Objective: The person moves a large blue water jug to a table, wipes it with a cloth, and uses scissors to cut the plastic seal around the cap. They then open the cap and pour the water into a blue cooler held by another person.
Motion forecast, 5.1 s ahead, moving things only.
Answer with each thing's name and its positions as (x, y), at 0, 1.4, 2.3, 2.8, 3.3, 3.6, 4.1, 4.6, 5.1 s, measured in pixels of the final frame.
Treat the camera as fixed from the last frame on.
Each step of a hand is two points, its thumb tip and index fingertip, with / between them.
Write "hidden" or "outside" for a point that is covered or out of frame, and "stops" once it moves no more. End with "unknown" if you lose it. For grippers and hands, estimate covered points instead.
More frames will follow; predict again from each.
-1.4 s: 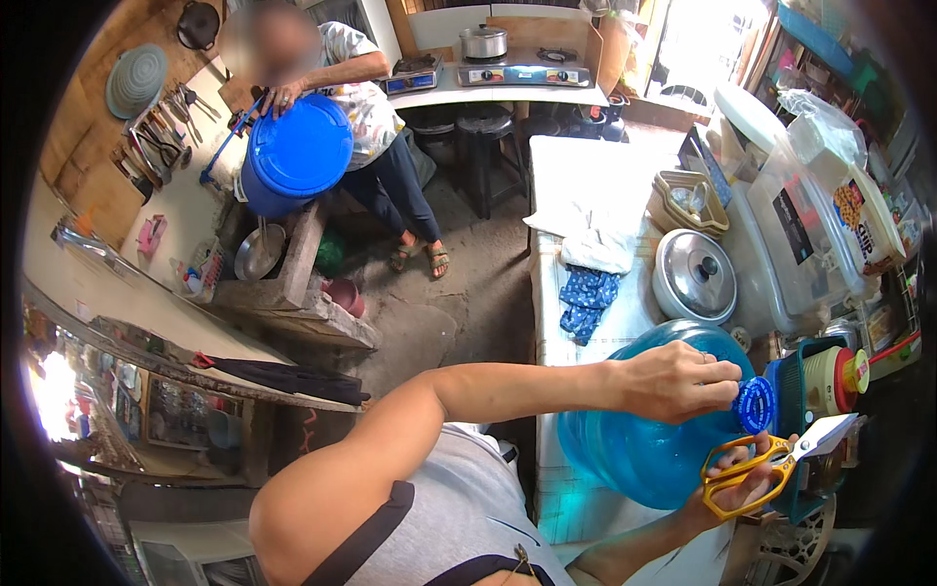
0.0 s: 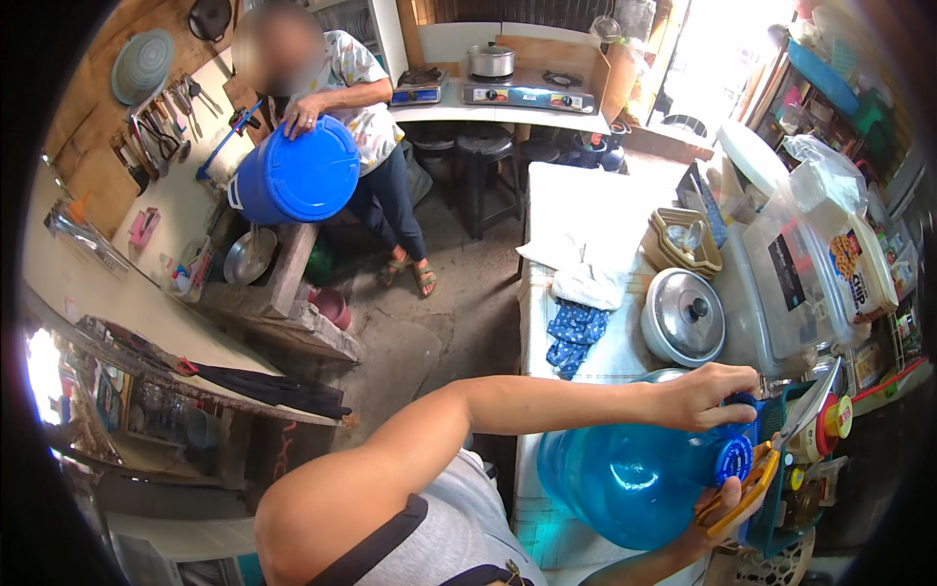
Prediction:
yellow-handled scissors: (770, 460) (776, 466) (759, 575) (640, 573) (762, 573) (775, 561) (775, 556) stops
blue plastic cap seal: (735, 451) (735, 468) (715, 575) (627, 562) (646, 520) (646, 515) (654, 525) (570, 410) (463, 296)
left hand: (748, 420)/(750, 403) (739, 462)/(745, 452) (688, 547)/(744, 488) (604, 568)/(631, 567) (632, 523)/(646, 509) (635, 519)/(643, 504) (649, 530)/(650, 516) (565, 409)/(572, 398) (453, 306)/(460, 292)
right hand: (734, 479)/(769, 446) (730, 495)/(764, 477) outside/(760, 561) outside/(660, 559) (755, 576)/(770, 570) (769, 568)/(780, 571) (792, 544)/(795, 544) outside/(808, 567) (452, 336)/(482, 299)

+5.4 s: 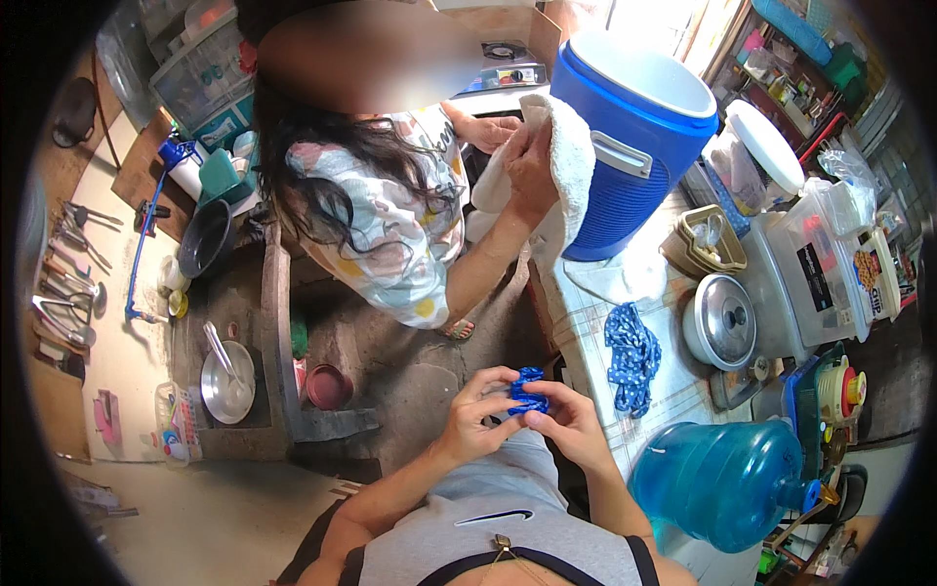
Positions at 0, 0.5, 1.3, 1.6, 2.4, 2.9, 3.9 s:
blue plastic cap seal: (527, 393) (507, 308) (323, 299) (277, 281) (330, 209) hidden hidden
left hand: (525, 419)/(525, 404) (501, 337)/(498, 313) (328, 319)/(314, 286) (281, 288)/(273, 271) (330, 209)/(327, 209) (335, 215)/(330, 221) (352, 262)/(350, 263)
right hand: (528, 419)/(523, 391) (504, 329)/(506, 316) (318, 307)/(323, 292) (274, 280)/(277, 271) (352, 223)/(364, 221) (360, 262)/(368, 274) (393, 385)/(394, 393)

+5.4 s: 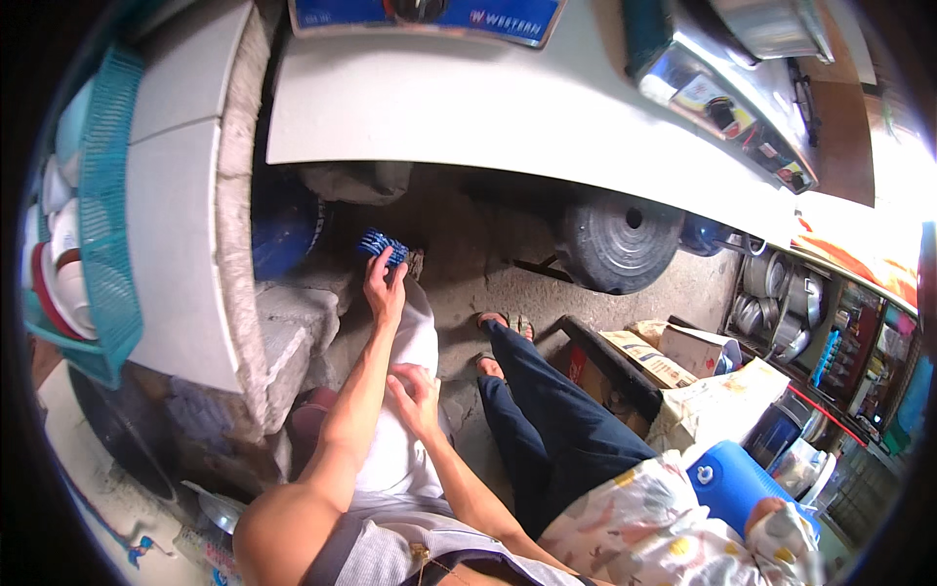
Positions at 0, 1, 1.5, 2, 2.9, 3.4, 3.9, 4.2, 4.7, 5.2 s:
left hand: (401, 263)/(390, 248) (470, 394)/(473, 390) (711, 566)/(714, 564) (569, 504)/(565, 505) (540, 533)/(523, 532) (546, 536)/(536, 534) outside outside outside outside
right hand: (392, 381)/(397, 372) (487, 518)/(484, 509) outside outside outside outside outside outside outside outside

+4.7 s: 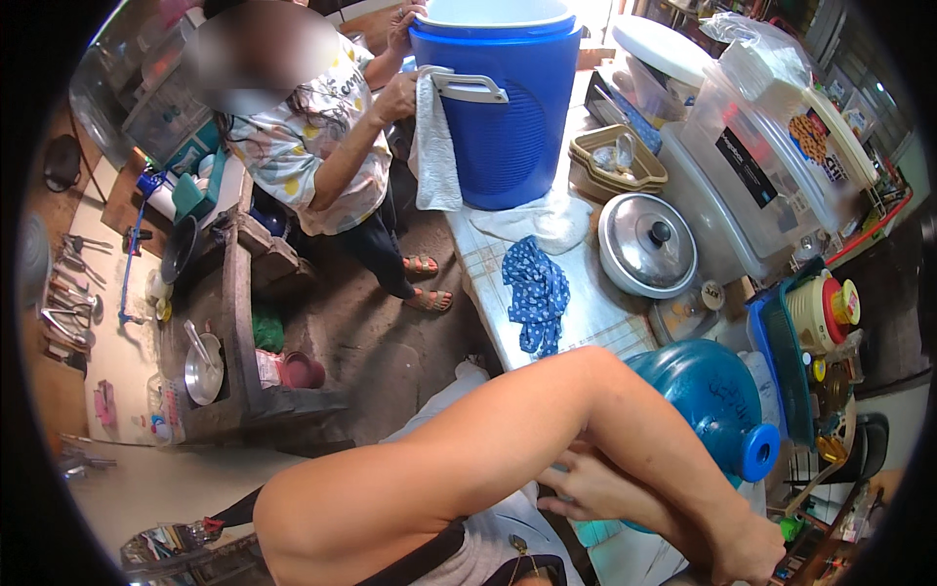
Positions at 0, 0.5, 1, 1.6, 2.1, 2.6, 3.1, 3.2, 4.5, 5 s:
left hand: (733, 576)/outside (732, 579)/outside (736, 581)/outside (742, 584)/(768, 584) (741, 582)/(765, 585) (738, 569)/(756, 574) (705, 575)/(721, 570) stops
right hand: (540, 500)/(528, 466) (542, 513)/(523, 488) (532, 512)/(519, 487) (536, 509)/(523, 485) stops

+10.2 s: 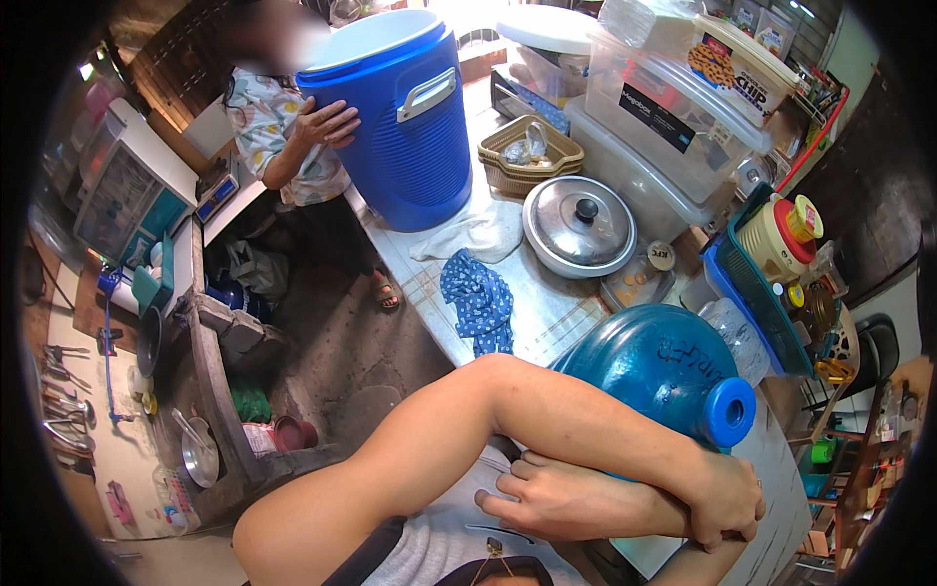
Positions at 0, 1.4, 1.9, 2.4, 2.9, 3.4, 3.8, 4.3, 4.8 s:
left hand: (706, 549)/(733, 533) (705, 548)/(731, 533) (708, 548)/(734, 530) (553, 333)/(587, 285) (482, 71)/(434, 52) (494, 89)/(494, 68) (488, 95)/(484, 48) (475, 102)/(482, 52) (467, 127)/(492, 87)
right hand: (521, 511)/(508, 503) (521, 510)/(508, 500) (522, 513)/(510, 501) (518, 483)/(508, 460) (515, 373)/(549, 356) (525, 367)/(564, 351) (519, 384)/(568, 375) (521, 377)/(567, 367) (522, 373)/(568, 366)

